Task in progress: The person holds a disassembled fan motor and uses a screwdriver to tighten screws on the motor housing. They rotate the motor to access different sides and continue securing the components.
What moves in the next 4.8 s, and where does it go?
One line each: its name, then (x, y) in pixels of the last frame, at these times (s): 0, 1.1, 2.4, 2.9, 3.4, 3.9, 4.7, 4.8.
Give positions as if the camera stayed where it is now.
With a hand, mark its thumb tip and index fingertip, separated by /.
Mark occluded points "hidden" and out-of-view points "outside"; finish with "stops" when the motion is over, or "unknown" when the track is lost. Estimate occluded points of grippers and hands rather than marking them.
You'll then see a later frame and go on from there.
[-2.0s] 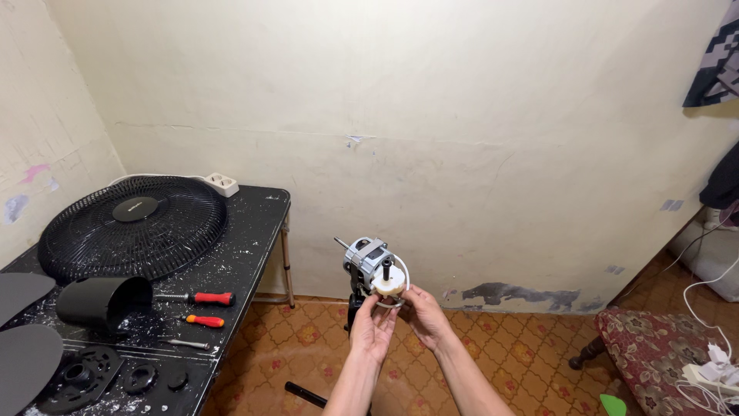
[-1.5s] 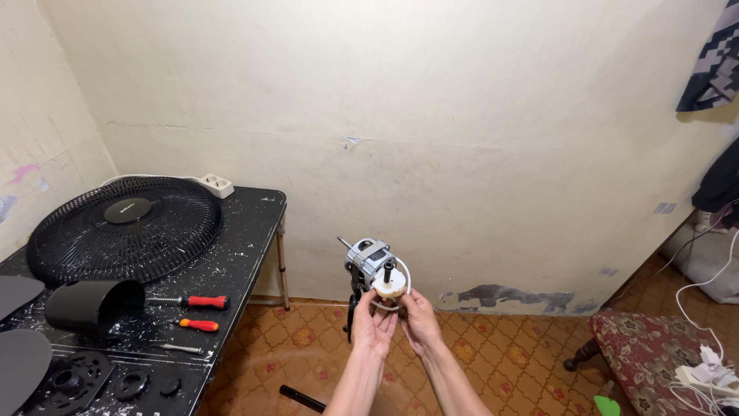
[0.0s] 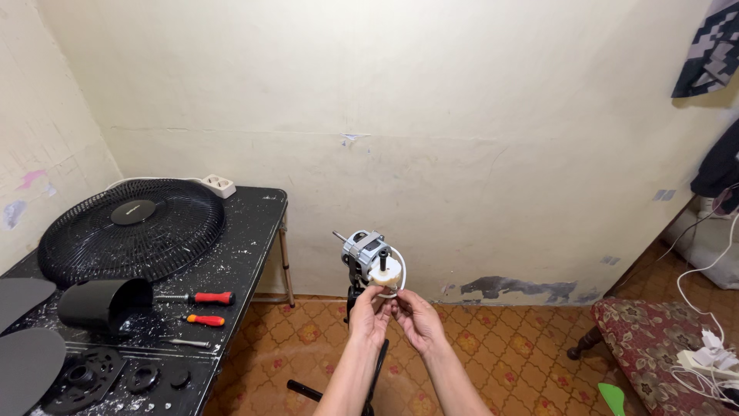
left hand: (378, 287)/(384, 287) (386, 288)/(387, 289) (385, 286)/(383, 288) (386, 285)/(382, 283) (385, 289)/(384, 292) (337, 313)/(338, 306) (196, 322)/(208, 312) (196, 321)/(206, 311)

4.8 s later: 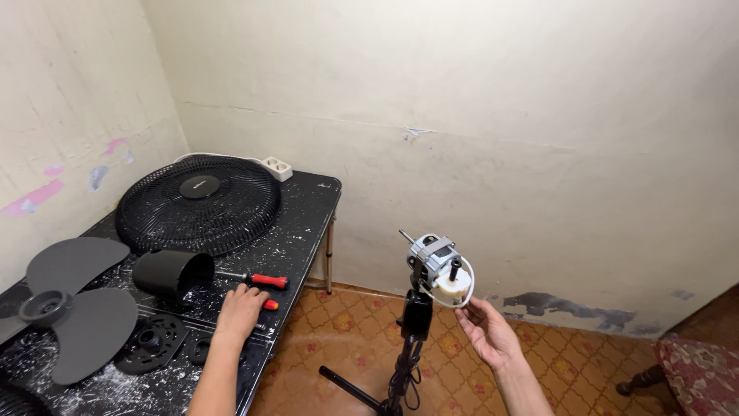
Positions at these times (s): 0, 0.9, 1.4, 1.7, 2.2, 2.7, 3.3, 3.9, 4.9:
small red and orange screwdriver: (261, 303) (445, 330) (466, 328) (457, 334) (472, 347) (472, 349) (469, 347) (473, 353) (477, 365)
left hand: (257, 303)/(266, 295) (450, 335)/(445, 313) (467, 326)/(450, 324) (446, 309)/(452, 306) (442, 302)/(444, 300) (444, 305)/(445, 303) (446, 303)/(442, 297) (451, 305)/(443, 295) (451, 302)/(442, 291)
right hand: (476, 299)/(469, 300) (483, 294)/(460, 301) (465, 307)/(454, 299) (468, 306)/(455, 296) (470, 315)/(462, 299) (465, 303)/(463, 304) (460, 300)/(461, 303) (473, 319)/(465, 307) (499, 347)/(477, 353)

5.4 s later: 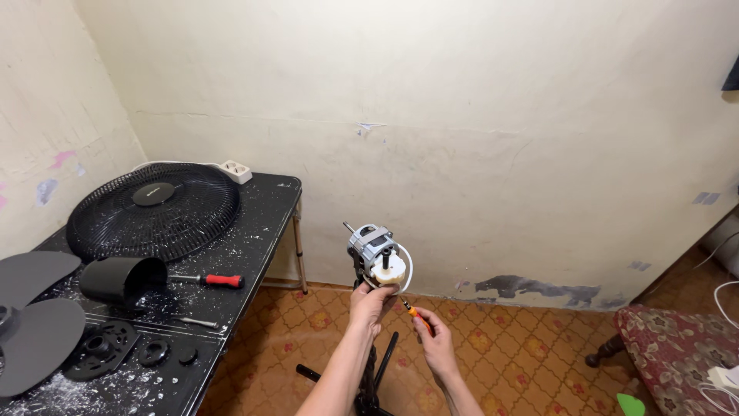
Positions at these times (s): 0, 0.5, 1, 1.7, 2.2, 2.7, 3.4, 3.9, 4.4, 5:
small red and orange screwdriver: (417, 317) (420, 312) (411, 311) (409, 314) (408, 310) (406, 309) (403, 311) (404, 310) (404, 316) (406, 309)
left hand: (395, 285)/(389, 276) (396, 286)/(390, 277) (396, 286)/(390, 277) (395, 288)/(393, 280) (396, 290)/(393, 279) (388, 295)/(391, 288) (390, 294)/(391, 283) (388, 297)/(388, 284) (394, 302)/(390, 285) (395, 297)/(409, 284)
right hand: (415, 320)/(412, 312) (417, 313)/(417, 304) (409, 314)/(405, 306) (402, 314)/(405, 305) (404, 313)/(404, 306) (403, 309)/(404, 301) (403, 310)/(396, 314) (399, 316)/(403, 307) stops

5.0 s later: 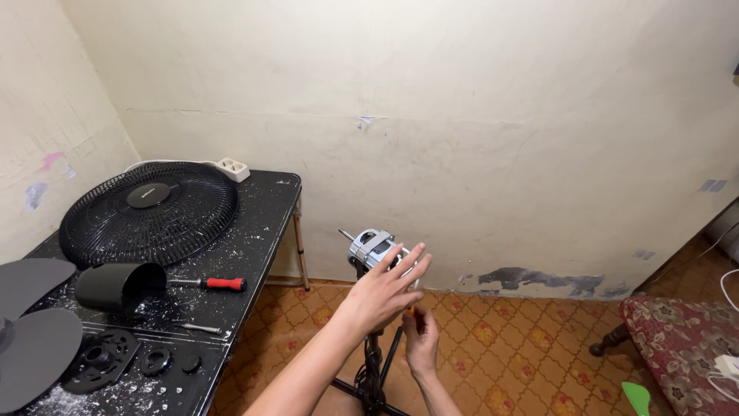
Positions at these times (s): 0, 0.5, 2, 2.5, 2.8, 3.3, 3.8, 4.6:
left hand: (401, 303)/(415, 289) (402, 295)/(397, 287) (398, 271)/(396, 260) (395, 276)/(399, 265) (395, 276)/(397, 264) (407, 291)/(402, 266) (398, 292)/(396, 267) (404, 296)/(399, 263)
right hand: (408, 315)/(408, 307) (402, 316)/(404, 310) (403, 313)/(398, 315) (402, 319)/(409, 313) (401, 314)/(395, 315) (402, 311)/(400, 304) (399, 316)/(395, 303) (405, 312)/(394, 314)

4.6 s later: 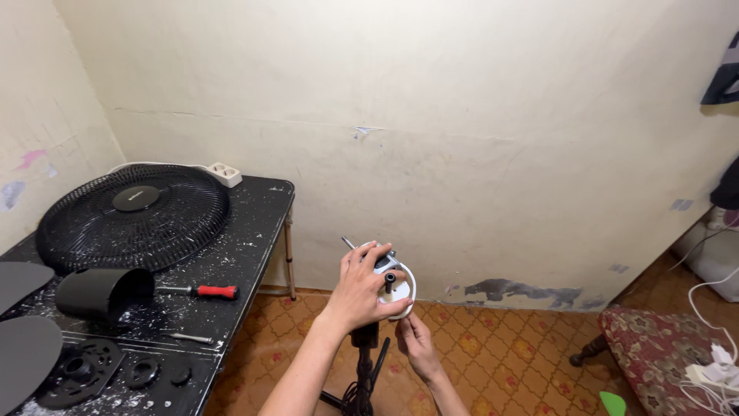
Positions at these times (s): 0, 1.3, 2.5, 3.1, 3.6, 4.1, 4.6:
small red and orange screwdriver: (405, 324) (417, 346) (427, 326) (424, 323) (428, 314) (419, 324) (411, 327)
left hand: (407, 303)/(403, 270) (375, 311)/(387, 307) (390, 317)/(394, 310) (381, 309)/(398, 309) (387, 304)/(398, 309) (387, 302)/(399, 311) (373, 305)/(393, 305)
right hand: (403, 319)/(391, 321) (399, 333)/(415, 311) (407, 322)/(407, 314) (408, 322)/(407, 313) (408, 311)/(411, 314) (406, 308)/(405, 320) (408, 299)/(399, 315)

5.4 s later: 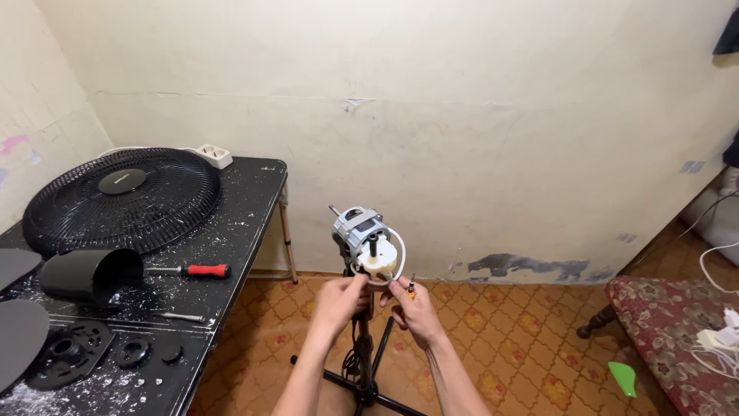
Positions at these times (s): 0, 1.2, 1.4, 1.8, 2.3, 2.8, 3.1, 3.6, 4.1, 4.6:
small red and orange screwdriver: (411, 295) (414, 298) (413, 292) (401, 311) (398, 316) (407, 314) (404, 308) stops
silver fan motor with white gearbox: (365, 236) (373, 239) (375, 240) (371, 239) (361, 241) (369, 243) (368, 242) (368, 244) (370, 245) (372, 250)
left hand: (363, 275)/(370, 285) (399, 268)/(376, 216) (399, 269)/(377, 217) (399, 266)/(373, 218) (386, 263)/(321, 255) (387, 266)/(339, 254) (389, 264)/(339, 254) (390, 266)/(343, 253) (390, 266)/(343, 254) (390, 273)/(348, 261)
right hand: (394, 283)/(380, 282) (384, 288)/(390, 281) (384, 291)/(386, 279) (388, 295)/(387, 284) (389, 309)/(389, 307) (403, 315)/(399, 302) (408, 313)/(404, 292) (403, 310)/(401, 294) (396, 307)/(398, 295) (395, 308)/(388, 299)

